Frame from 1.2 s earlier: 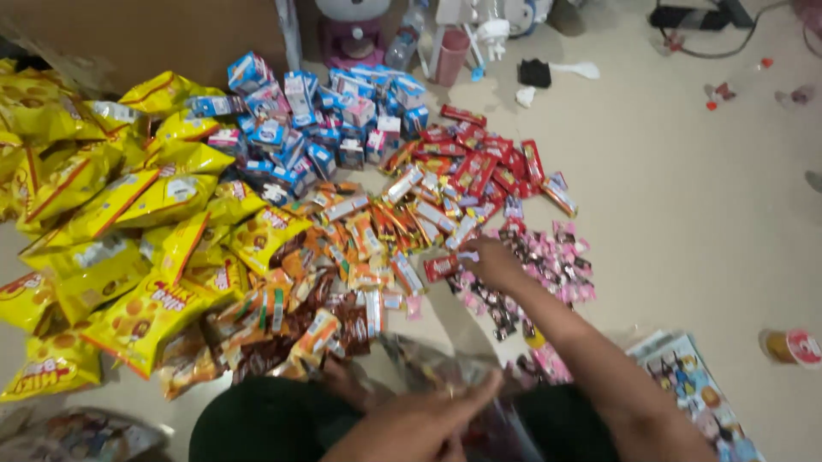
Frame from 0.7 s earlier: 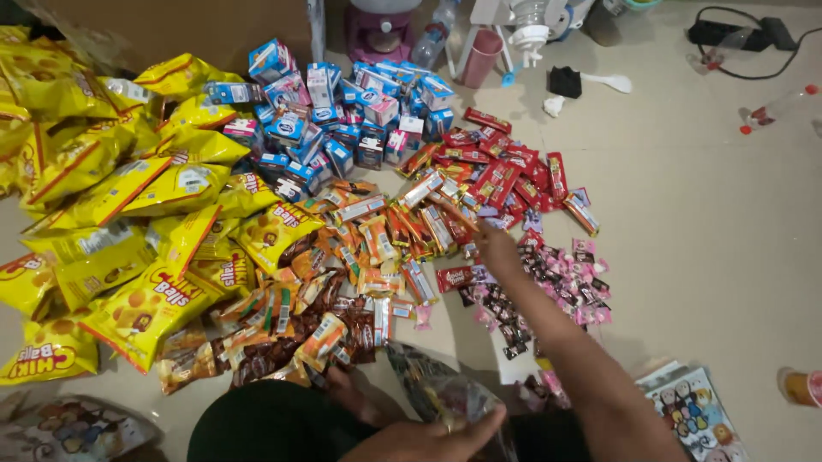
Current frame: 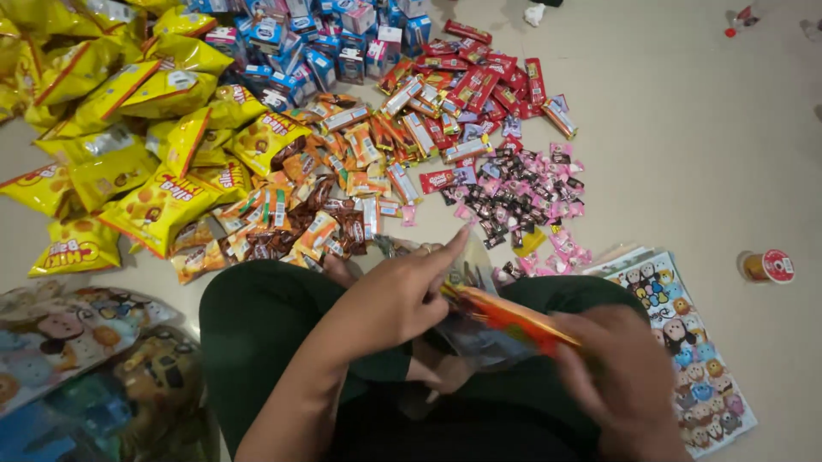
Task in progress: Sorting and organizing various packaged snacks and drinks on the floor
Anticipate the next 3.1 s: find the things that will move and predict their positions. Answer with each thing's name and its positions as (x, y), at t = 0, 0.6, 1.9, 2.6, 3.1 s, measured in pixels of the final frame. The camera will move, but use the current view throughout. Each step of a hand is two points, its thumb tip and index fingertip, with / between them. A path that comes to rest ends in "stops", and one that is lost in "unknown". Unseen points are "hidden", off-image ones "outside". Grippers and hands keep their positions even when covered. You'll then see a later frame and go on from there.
clear plastic goodie bag: (473, 314) (483, 309) (472, 277) (495, 279) (490, 272)
left hand: (438, 302)/(472, 222) (454, 296)/(488, 222) (288, 146)/(273, 169) (490, 300)/(465, 310) (443, 248)/(450, 242)
right hand: (563, 348)/(551, 315) (526, 271)/(528, 271) (530, 243)/(528, 243) (531, 246)/(543, 263) (534, 232)/(528, 227)

